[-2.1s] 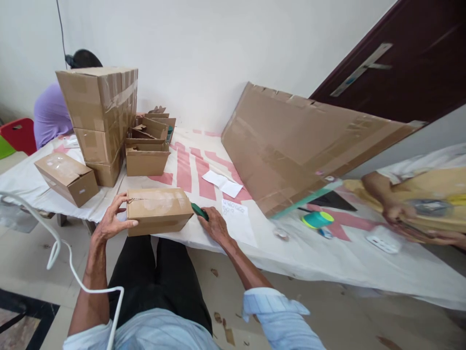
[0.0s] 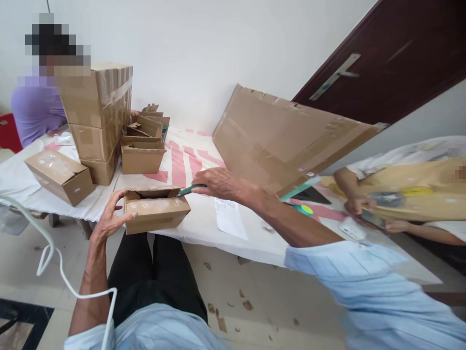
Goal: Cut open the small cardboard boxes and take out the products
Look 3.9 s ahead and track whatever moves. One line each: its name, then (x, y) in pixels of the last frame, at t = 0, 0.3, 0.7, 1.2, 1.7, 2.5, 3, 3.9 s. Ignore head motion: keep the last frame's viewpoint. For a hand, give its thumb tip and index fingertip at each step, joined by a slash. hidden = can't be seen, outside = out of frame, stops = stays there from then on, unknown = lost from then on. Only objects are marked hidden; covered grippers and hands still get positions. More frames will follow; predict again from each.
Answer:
green utility knife: (192, 189) (211, 183) (191, 206) (195, 208) (200, 211) hidden hidden hidden
left hand: (136, 212)/(130, 193) (137, 211)/(132, 188) (137, 209)/(129, 182) (130, 197)/(130, 181) (143, 215)/(129, 182) (140, 211)/(130, 183) (142, 208)/(129, 183) (110, 209)/(111, 191)
right hand: (187, 192)/(194, 193) (214, 187)/(210, 188) (192, 196)/(187, 195) (182, 209)/(178, 210) (178, 229)/(176, 219) (179, 195)/(176, 193) (194, 193)/(192, 185) (196, 215)/(201, 201)

